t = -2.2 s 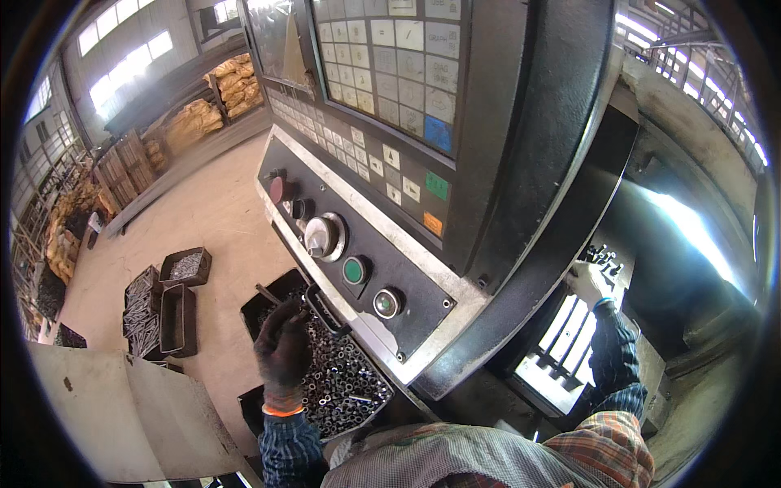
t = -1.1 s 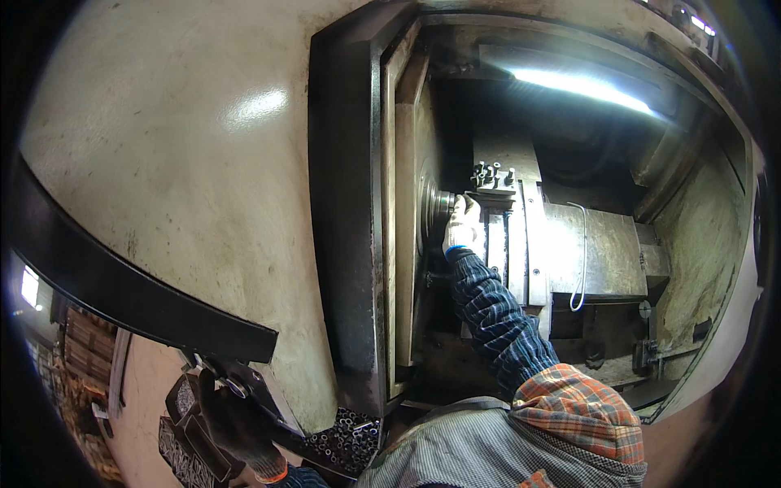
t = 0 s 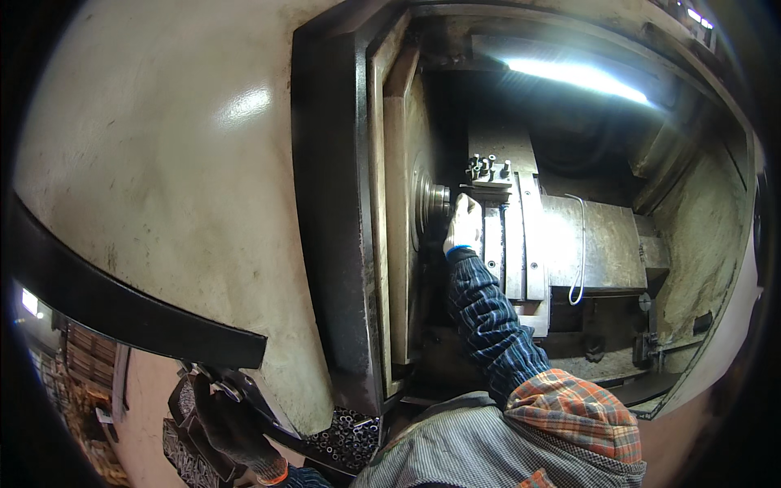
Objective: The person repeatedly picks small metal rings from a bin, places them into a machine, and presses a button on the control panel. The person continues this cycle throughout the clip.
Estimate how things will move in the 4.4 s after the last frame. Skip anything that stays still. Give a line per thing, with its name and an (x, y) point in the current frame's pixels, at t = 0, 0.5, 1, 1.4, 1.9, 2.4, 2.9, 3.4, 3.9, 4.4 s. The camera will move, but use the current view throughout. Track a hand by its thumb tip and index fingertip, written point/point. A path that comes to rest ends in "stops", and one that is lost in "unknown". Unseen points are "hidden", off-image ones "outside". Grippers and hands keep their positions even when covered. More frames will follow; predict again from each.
left hand: (206, 412)/(199, 375) (201, 409)/(195, 370) (234, 387)/(207, 364) (266, 390)/(234, 361) (247, 461)/(248, 446) outside unknown
right hand: (462, 196)/(463, 197) (445, 200)/(443, 198) (452, 196)/(447, 195) (460, 185)/(467, 198) (497, 185)/(493, 173) outside unknown

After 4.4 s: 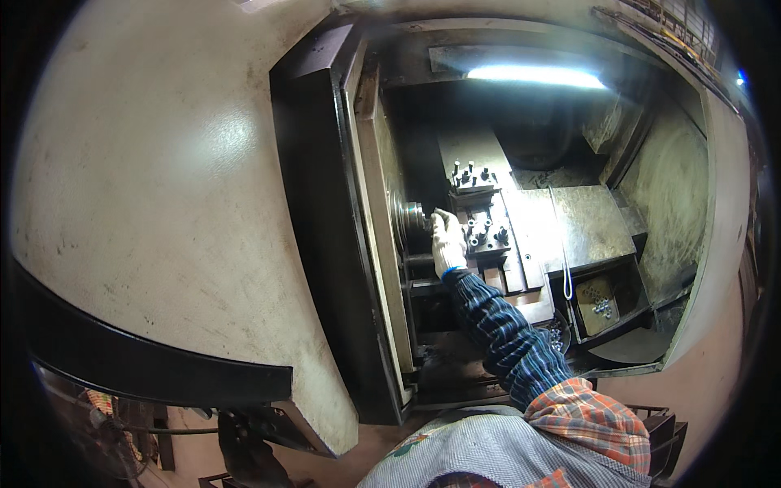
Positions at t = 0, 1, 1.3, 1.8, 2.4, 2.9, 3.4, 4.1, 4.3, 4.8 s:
handful of small metal rings: hidden hidden hidden hidden hidden hidden hidden hidden (471, 457) outside
left hand: (246, 431)/(229, 417) (243, 430)/(229, 420) (244, 430)/(226, 418) (249, 429)/(235, 419) (282, 432)/(266, 416) (280, 442)/(263, 427) (279, 434)/(261, 418) (357, 447)/(355, 422) (485, 440)/(501, 435) outside
right hand: (436, 216)/(438, 212) (427, 214)/(423, 213) (407, 225)/(429, 212) (407, 221)/(427, 214) (408, 214)/(435, 206) (428, 196)/(430, 210) (472, 345)/(468, 352) (623, 408)/(587, 379) (627, 456)/(602, 426) outside

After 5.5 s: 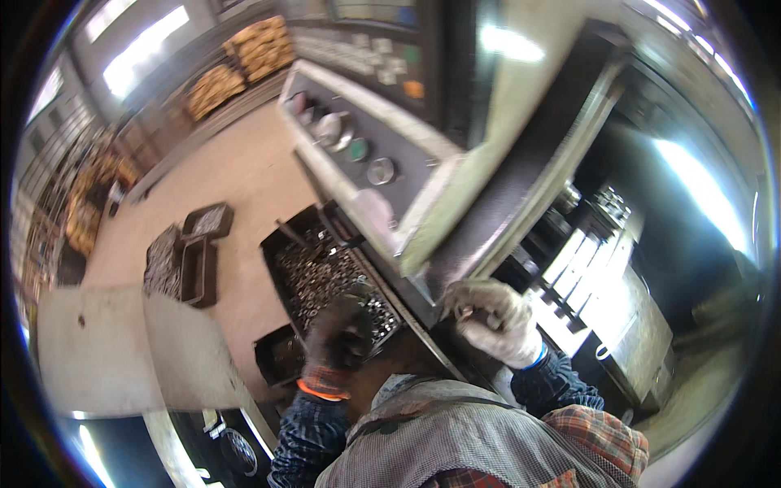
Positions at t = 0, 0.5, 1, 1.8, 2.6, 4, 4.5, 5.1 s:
small metal ring: (465, 312) hidden hidden (572, 209) hidden hidden hidden hidden
left hand: (345, 305)/(357, 305) (344, 184)/(340, 153) (345, 196)/(338, 161) (337, 198)/(336, 159) (355, 202)/(352, 167) outside unknown
right hand: (461, 326)/(458, 299) (581, 218)/(579, 216) (581, 202)/(584, 205) (576, 207)/(572, 210) (573, 211)/(575, 210) (371, 279)/(350, 262) outside outside

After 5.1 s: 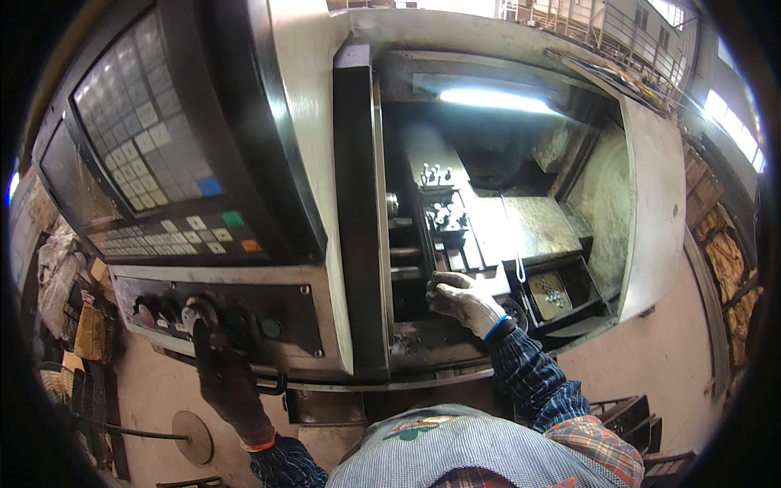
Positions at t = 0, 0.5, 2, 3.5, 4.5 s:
small metal ring: (432, 288) hidden (393, 209) stops
left hand: (220, 352)/(199, 323) (235, 358)/(221, 338) (232, 374)/(197, 360) (252, 362)/(240, 340) (524, 363)/(543, 369)
right hand: (445, 286)/(438, 277) (406, 231)/(406, 222) (396, 207)/(394, 209) (406, 278)/(404, 284) (565, 400)/(587, 369)

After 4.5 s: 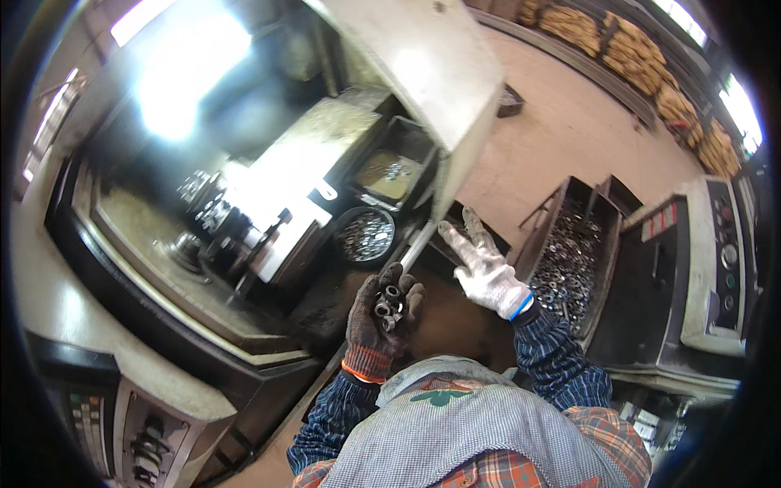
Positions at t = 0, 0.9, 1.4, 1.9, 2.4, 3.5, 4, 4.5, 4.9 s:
handful of small metal rings: (389, 307) (607, 312) hidden hidden hidden hidden hidden hidden hidden
left hand: (371, 278)/(397, 267) (614, 291)/(620, 302) (705, 269)/(706, 255) (704, 279)/(715, 265) (702, 279)/(717, 266) (700, 272)/(714, 258) (696, 247)/(704, 235) (697, 256)/(706, 243) (698, 266)/(709, 253)
right hand: (461, 266)/(452, 224) (658, 352)/(668, 335) (665, 418)/(663, 412) (665, 426)/(662, 424) (669, 422)/(665, 422) (670, 429)/(665, 432) (673, 422)/(667, 420) (675, 414)/(671, 412) (672, 417)/(668, 413)

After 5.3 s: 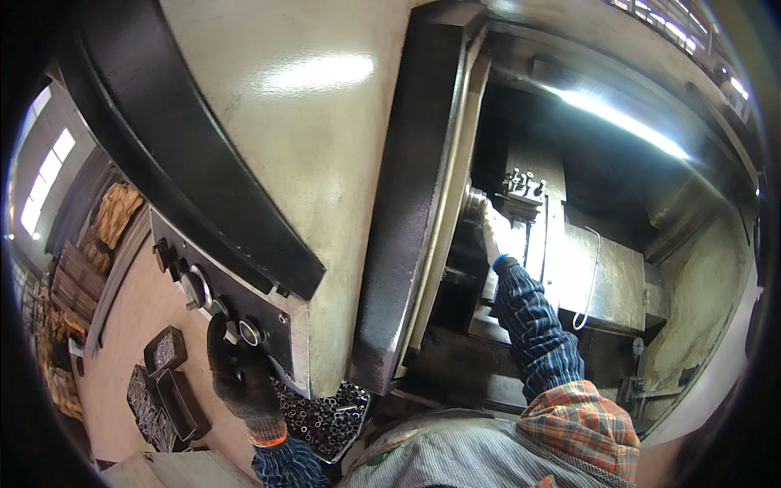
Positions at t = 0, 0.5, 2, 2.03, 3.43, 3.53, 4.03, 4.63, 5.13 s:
small metal ring: hidden hidden (377, 466) (360, 480) hidden hidden hidden hidden hidden
left hand: (239, 345)/(217, 317) (268, 353)/(237, 314) (264, 474)/(232, 453) outside/(230, 475) unknown
right hand: (484, 204)/(482, 206) (477, 207)/(481, 196) (418, 433)/(385, 400) (399, 449)/(367, 419) unknown

